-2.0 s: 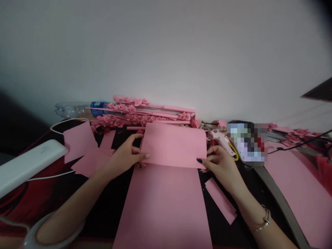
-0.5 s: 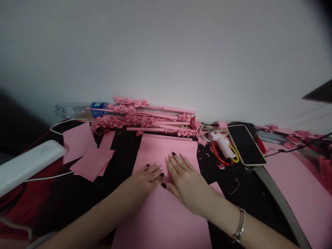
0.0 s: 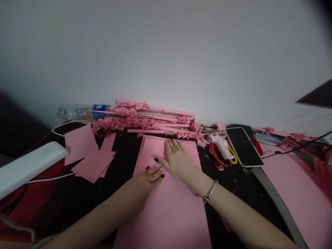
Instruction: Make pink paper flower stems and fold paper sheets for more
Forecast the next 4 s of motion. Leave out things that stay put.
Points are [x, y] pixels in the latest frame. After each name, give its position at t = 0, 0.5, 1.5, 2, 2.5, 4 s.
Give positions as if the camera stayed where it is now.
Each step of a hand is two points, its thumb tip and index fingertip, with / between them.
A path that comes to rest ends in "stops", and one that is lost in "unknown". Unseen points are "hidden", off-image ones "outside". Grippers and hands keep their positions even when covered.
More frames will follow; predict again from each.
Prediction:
stack of pink paper sheets: [166, 160] [166, 161] [167, 159] [166, 159] [169, 162] [183, 156]
right hand: [156, 158]/[166, 141] [179, 156]/[186, 143] [130, 153]/[147, 137] [154, 155]/[156, 139] [192, 154]/[196, 140] [213, 145]/[211, 143]

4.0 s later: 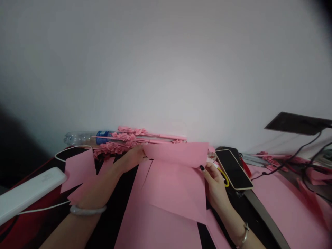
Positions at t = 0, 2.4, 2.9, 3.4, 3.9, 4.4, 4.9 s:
stack of pink paper sheets: [176, 178] [164, 188] [162, 192] [162, 198] [170, 199] [171, 192] [168, 194]
right hand: [201, 167]/[200, 165] [177, 172]/[173, 175] [188, 171]/[185, 177] [179, 177]/[180, 185] [188, 174]/[187, 180] [191, 168]/[191, 172] [188, 170]/[188, 173]

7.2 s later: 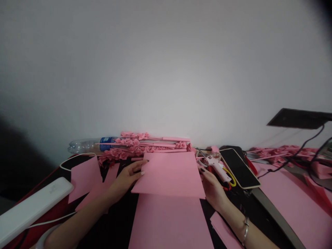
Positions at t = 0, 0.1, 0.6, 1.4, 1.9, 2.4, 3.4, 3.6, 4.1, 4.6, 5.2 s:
stack of pink paper sheets: [170, 174] [169, 172] [166, 170] [173, 201] [173, 191] [171, 197] [172, 192] [172, 186] [176, 213] [173, 224] [167, 228]
left hand: [147, 171]/[147, 161] [146, 170]/[146, 160] [145, 169]/[145, 159] [146, 176]/[151, 166] [151, 178]/[153, 178] [146, 171]/[149, 163] [148, 176]/[150, 175] [146, 177]/[149, 179] [158, 189]/[159, 181] [161, 202]/[164, 202] [166, 199]/[162, 213]
right hand: [201, 170]/[192, 169] [200, 173]/[193, 169] [197, 180]/[191, 163] [192, 181]/[190, 177] [192, 175]/[189, 174] [197, 172]/[198, 159] [197, 182]/[195, 171] [203, 178]/[201, 180] [193, 178]/[199, 183] [180, 204]/[185, 205] [179, 201]/[177, 211]

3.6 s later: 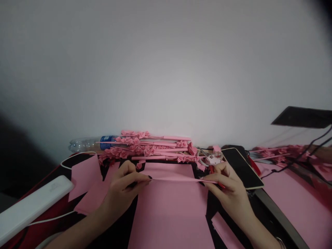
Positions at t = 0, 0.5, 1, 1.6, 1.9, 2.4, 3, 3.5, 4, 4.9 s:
stack of pink paper sheets: [173, 185] [177, 213] [174, 225] [168, 228] [166, 220] [169, 219] [180, 209] [171, 213] [164, 204] [165, 204]
paper pack with rainbow label: hidden hidden hidden hidden [306, 212] [306, 212] [306, 212] [306, 212] [316, 212] [330, 211]
left hand: [146, 176]/[149, 179] [158, 188]/[160, 180] [161, 201]/[165, 202] [167, 199]/[162, 213] [156, 189]/[153, 203] [157, 189]/[151, 201] [149, 175]/[149, 181] [153, 179]/[156, 178] [149, 175]/[154, 175] [149, 176]/[154, 175]
right hand: [205, 178]/[202, 180] [195, 178]/[201, 183] [181, 204]/[186, 205] [180, 201]/[178, 211] [194, 187]/[193, 198] [187, 185]/[186, 186] [199, 175]/[203, 183] [193, 179]/[190, 182] [268, 206]/[272, 192] unknown

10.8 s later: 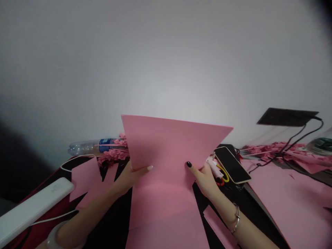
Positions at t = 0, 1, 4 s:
stack of pink half sheets: [162, 203] [162, 203] [159, 188]
right hand: [187, 161]/[185, 164] [191, 158]/[186, 155] [163, 167]/[163, 166]

